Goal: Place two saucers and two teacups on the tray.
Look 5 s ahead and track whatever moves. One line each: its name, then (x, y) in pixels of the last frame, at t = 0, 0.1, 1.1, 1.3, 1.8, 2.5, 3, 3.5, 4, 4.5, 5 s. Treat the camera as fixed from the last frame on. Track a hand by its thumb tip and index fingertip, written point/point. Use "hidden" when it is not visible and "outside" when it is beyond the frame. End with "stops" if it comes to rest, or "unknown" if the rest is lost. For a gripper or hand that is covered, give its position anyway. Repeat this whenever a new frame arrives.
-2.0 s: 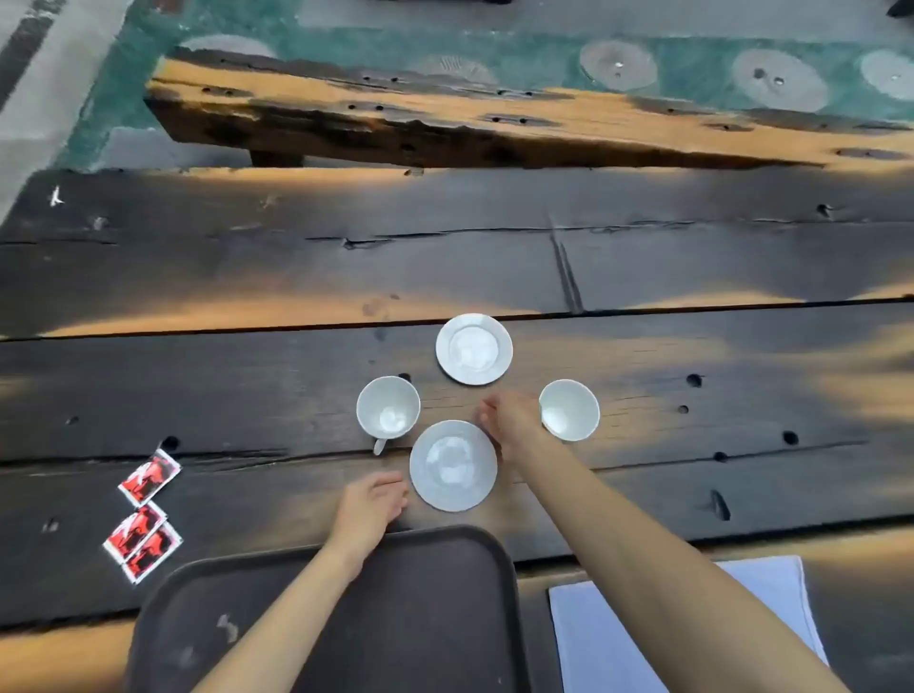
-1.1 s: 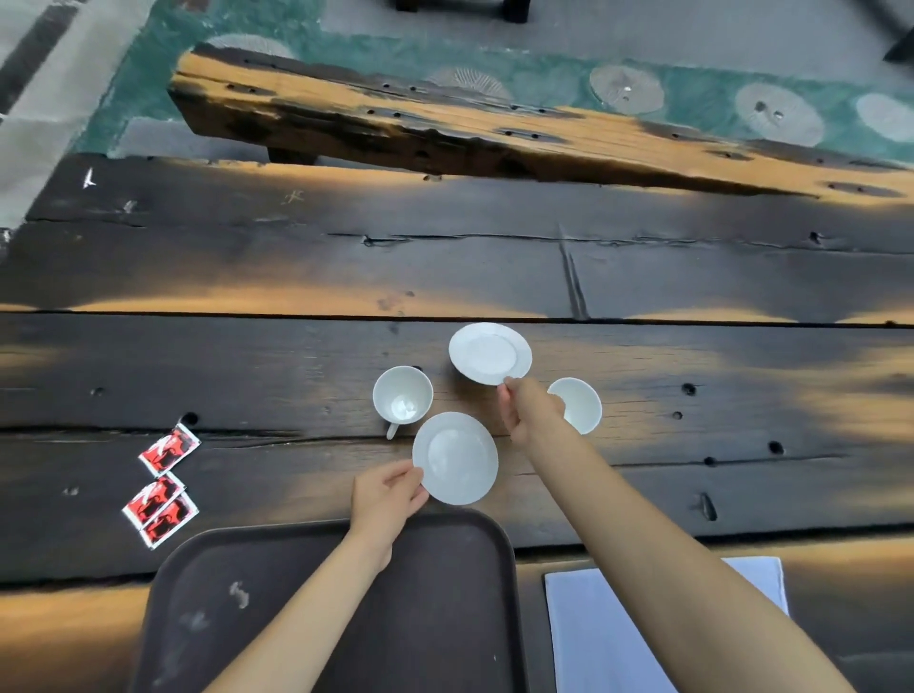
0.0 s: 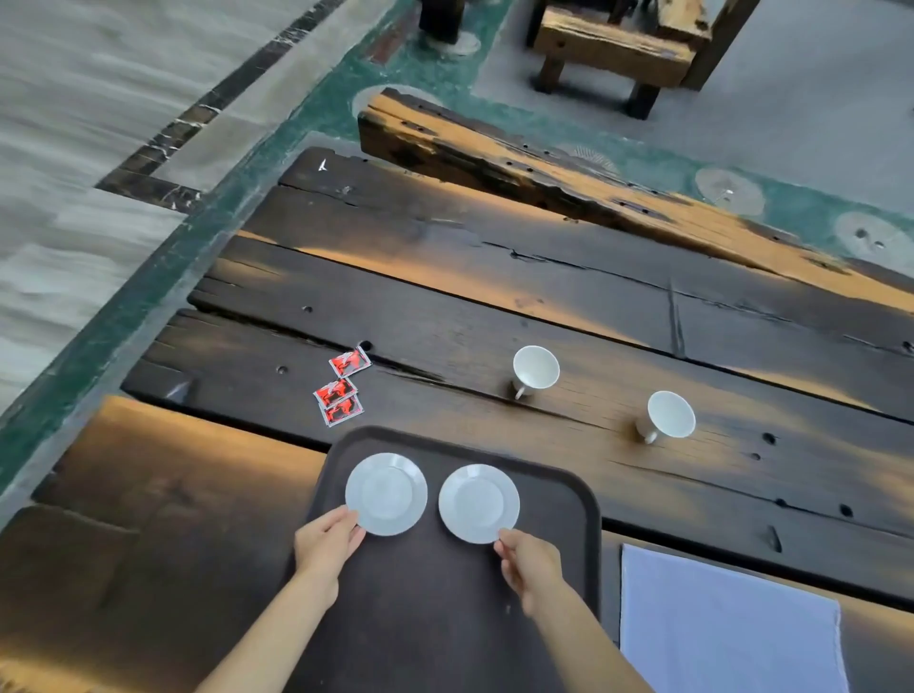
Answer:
white teacup: (534, 370) (534, 370) (534, 370) (534, 370) (536, 369) (530, 393) (443, 444) (395, 471) (391, 486) stops
white teacup: (668, 417) (668, 417) (668, 417) (668, 417) (669, 416) (647, 436) (575, 466) (503, 476) (491, 488) stops
left hand: (357, 521)/(354, 514) (354, 523)/(350, 516) (455, 417)/(466, 410) (505, 400)/(504, 395) (528, 395)/(527, 396) (531, 415)/(540, 421) (446, 478)/(455, 483) (397, 508)/(404, 511) (388, 533)/(393, 531) (387, 570)/(380, 542) (551, 630)/(537, 601)
right hand: (502, 538)/(498, 541) (502, 542)/(498, 545) (640, 492)/(631, 495) (671, 474)/(667, 471) (651, 435)/(647, 438) (644, 459)/(633, 453) (574, 501)/(560, 501) (502, 515)/(491, 523) (492, 532)/(485, 532) (550, 577)/(551, 558) (713, 661)/(705, 648)

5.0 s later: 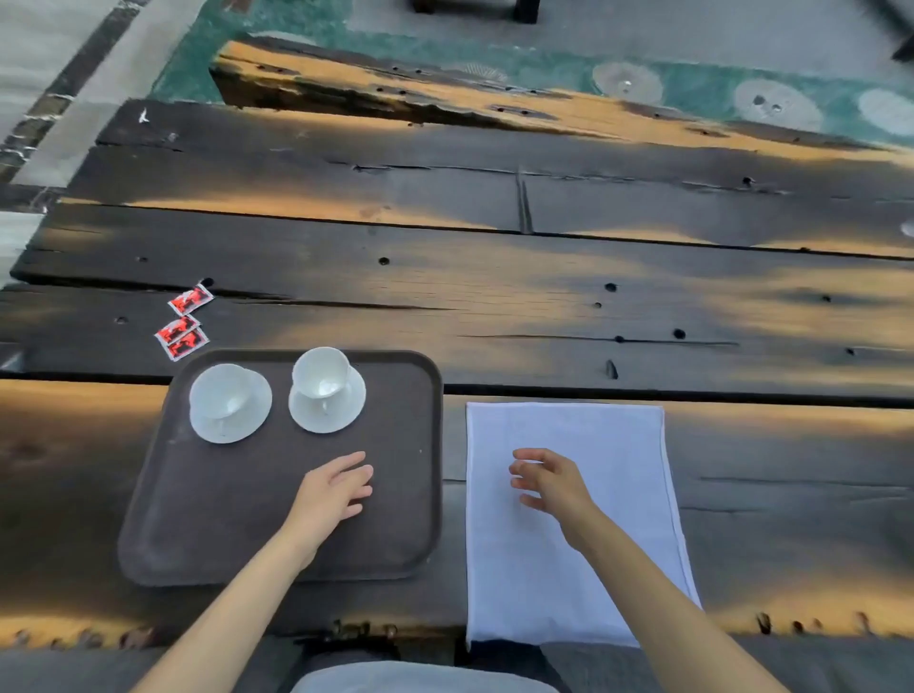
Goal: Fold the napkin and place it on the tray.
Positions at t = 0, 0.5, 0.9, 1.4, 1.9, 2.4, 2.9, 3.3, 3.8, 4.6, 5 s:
white cloth napkin: (576, 522) (562, 522) (561, 519) (575, 505) (575, 440) (563, 452) (547, 456) (549, 461) (542, 472) (534, 461) (538, 456)
left hand: (367, 470)/(365, 454) (489, 430)/(477, 416) (488, 421)/(482, 415) (481, 390)/(489, 399) (480, 319)/(489, 315) (466, 452)/(486, 449) (464, 527)/(468, 528) (523, 418)/(507, 380) (505, 421)/(477, 388) (638, 511)/(631, 480) (681, 519)/(655, 476)
right hand: (519, 465)/(515, 457) (664, 451)/(655, 444) (658, 422)/(660, 416) (700, 397)/(693, 398) (735, 335)/(723, 335) (720, 464)/(707, 461) (668, 519)/(663, 518) (628, 427)/(630, 397) (622, 428)/(636, 397) (658, 495)/(671, 504) (653, 481)/(665, 497)

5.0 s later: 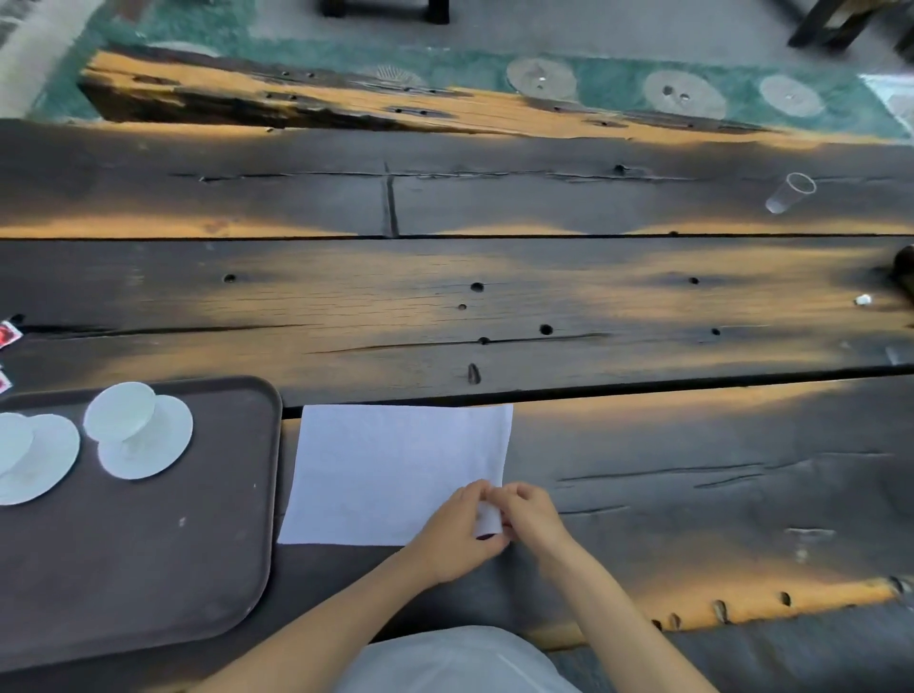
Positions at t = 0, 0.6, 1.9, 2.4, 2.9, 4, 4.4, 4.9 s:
white cloth napkin: (397, 474) (385, 474) (376, 473) (376, 446) (382, 432) (383, 435) (383, 441) (384, 458)
left hand: (509, 533)/(495, 487) (413, 470)/(419, 470) (309, 543)/(299, 556) (307, 449)/(311, 453) (323, 396)/(325, 401) (365, 458)/(352, 444) (347, 498)/(337, 460) (354, 535)/(339, 483)
right hand: (489, 493)/(499, 509) (493, 460)/(489, 438) (461, 530)/(456, 531) (452, 432)/(443, 423) (442, 386)/(441, 381) (419, 466)/(430, 428) (441, 473)/(451, 431) (445, 485)/(458, 472)

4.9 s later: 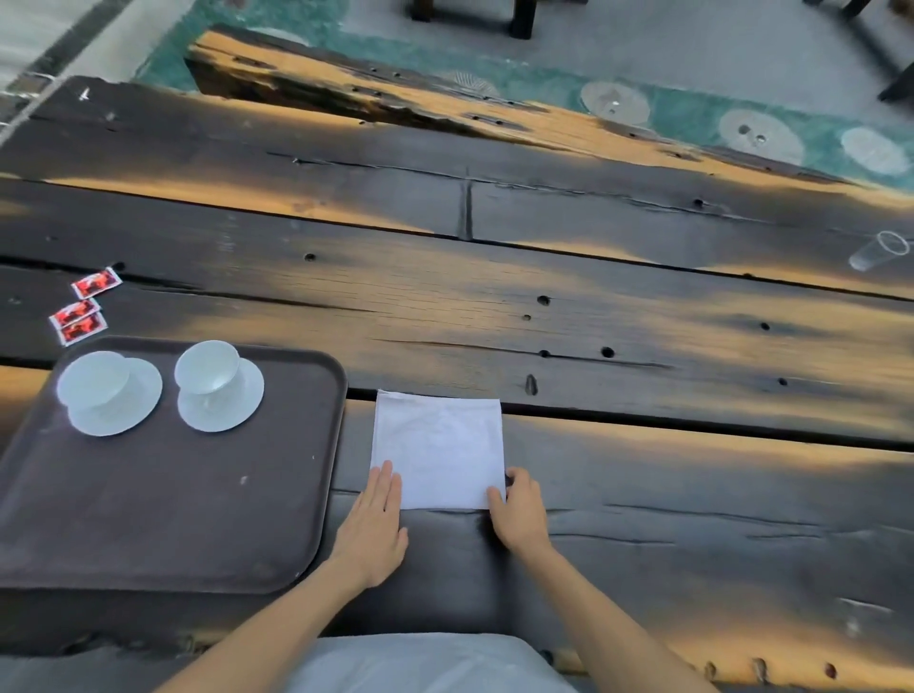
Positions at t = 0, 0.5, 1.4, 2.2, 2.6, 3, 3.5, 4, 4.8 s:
white cloth napkin: (438, 451) (440, 460) (442, 477) (439, 492) (443, 493) (437, 493) (442, 497) (435, 500) (307, 499)
left hand: (401, 521)/(393, 468) (373, 524)/(392, 495) (375, 510)/(385, 507) (389, 463)/(393, 465) (382, 477)/(391, 453) (423, 496)/(420, 459) (427, 498)/(413, 451) (406, 492)/(392, 478) (225, 490)/(246, 476)
right hand: (494, 489)/(506, 479) (497, 532)/(492, 516) (512, 534)/(504, 526) (509, 477)/(504, 475) (505, 476)/(505, 461) (442, 490)/(445, 457) (476, 492)/(489, 456) (481, 495)/(489, 482) (388, 494)/(383, 492)

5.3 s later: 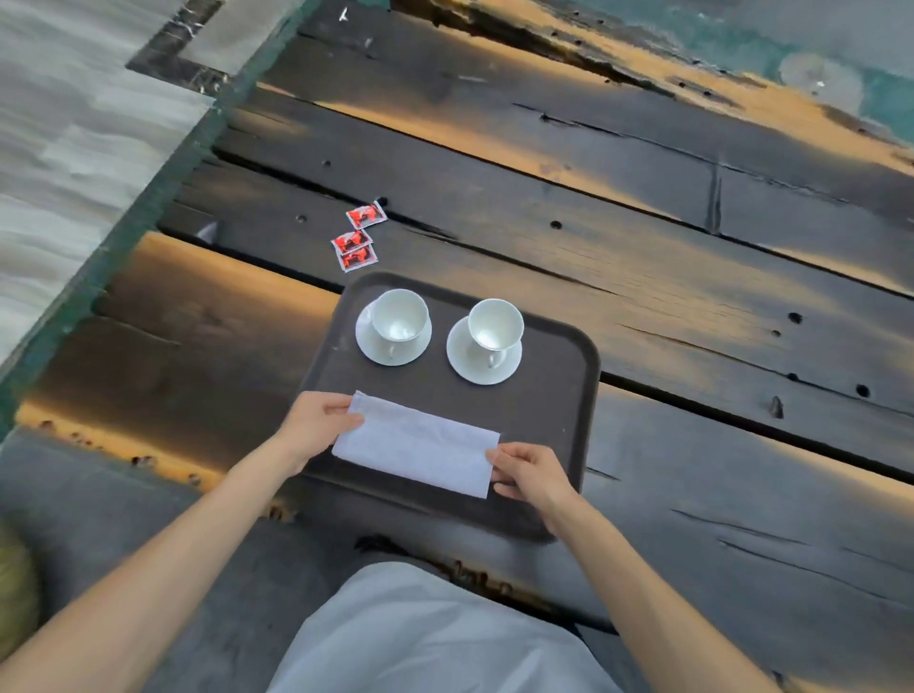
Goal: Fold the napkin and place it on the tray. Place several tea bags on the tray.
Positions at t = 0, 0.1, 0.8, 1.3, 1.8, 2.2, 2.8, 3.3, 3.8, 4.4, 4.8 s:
white cloth napkin: (417, 444) (399, 442) (380, 439) stops
red tea bag packet: (351, 242) (351, 242) (351, 242) (351, 242) (351, 244) (352, 236) (319, 246) (323, 242) (312, 254) (308, 262) (317, 273)
red tea bag packet: (366, 216) (366, 216) (366, 216) (366, 216) (366, 216) (366, 216) (366, 217) (341, 231) (315, 253) (311, 261) (328, 269)
red tea bag packet: (357, 259) (357, 259) (357, 259) (357, 259) (357, 259) (357, 259) (357, 259) (357, 259) (365, 260) (368, 242) (349, 264)
left hand: (359, 422)/(365, 409) (343, 418)/(347, 404) (333, 401)/(322, 383) (301, 256)/(308, 254) (316, 231)/(324, 236) (333, 225)/(338, 223) (309, 236)/(316, 236) (317, 231)/(324, 228) (308, 248)/(306, 238) (302, 254)/(299, 246) (312, 261)/(314, 253)
right hand: (488, 452)/(486, 459) (468, 447)/(467, 453) (453, 437)/(456, 447) (406, 248)/(407, 259) (345, 237)/(369, 242) (350, 237)/(354, 223) (356, 218)/(390, 218) (343, 232)/(340, 224) (360, 259)/(383, 237) (362, 251)/(370, 238) (346, 265)/(344, 251)

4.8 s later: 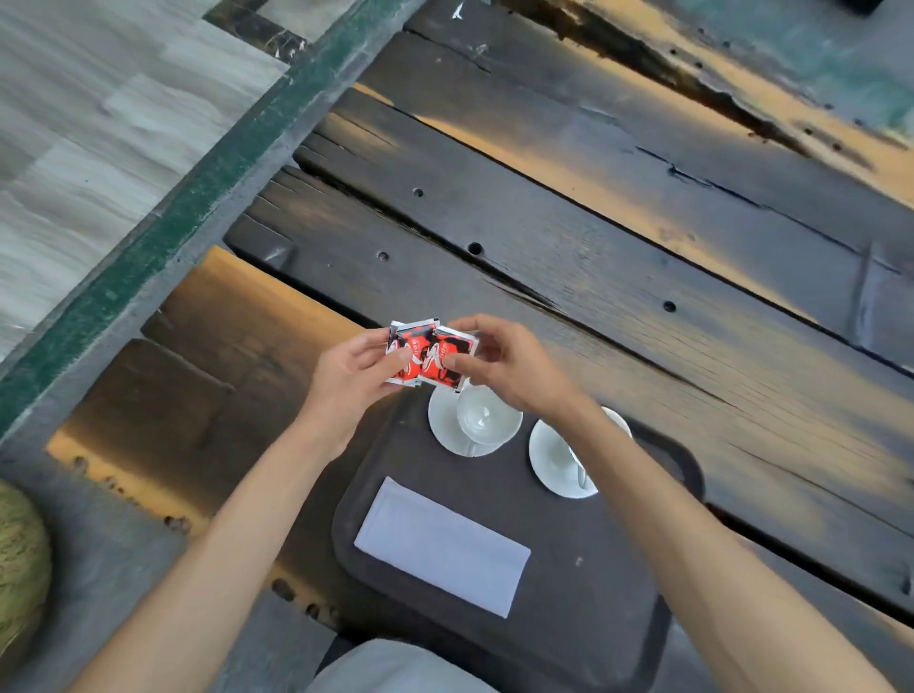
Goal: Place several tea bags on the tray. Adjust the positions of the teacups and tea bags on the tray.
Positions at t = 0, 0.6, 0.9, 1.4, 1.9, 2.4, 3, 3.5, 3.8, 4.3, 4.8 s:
white saucer: (566, 457) (566, 457) (566, 457) (566, 457) (566, 457) (574, 457) (631, 481) (636, 483) (638, 484) (642, 485) (657, 496)
white teacup: (597, 443) (597, 443) (597, 443) (597, 443) (597, 443) (599, 441) (649, 480) (651, 484) (653, 487) (653, 487) (669, 496)
red tea bag packet: (406, 354) (530, 585) (558, 610) (567, 617) (559, 611) stops
red tea bag packet: (418, 351) (542, 591) (571, 614) (580, 623) (574, 617) stops
red tea bag packet: (448, 357) (567, 612) (598, 635) stops
left hand: (408, 351)/(407, 335) (544, 599)/(535, 581) (576, 627)/(566, 611) (575, 614)/(567, 637) (553, 471)/(527, 452) (580, 438)/(553, 460) (632, 477)/(624, 468) (641, 476)/(611, 457) (638, 483)/(621, 468) (638, 483)/(614, 465) (551, 370)/(558, 354)
right hand: (447, 361)/(445, 342) (564, 612)/(565, 590) (597, 636)/(600, 617) (607, 636)/(613, 603) (646, 526)/(632, 520) (628, 452)/(619, 453) (674, 498)/(676, 486) (676, 501)/(676, 490) (679, 500)/(676, 491) (686, 500)/(679, 492) (709, 467)/(702, 458)

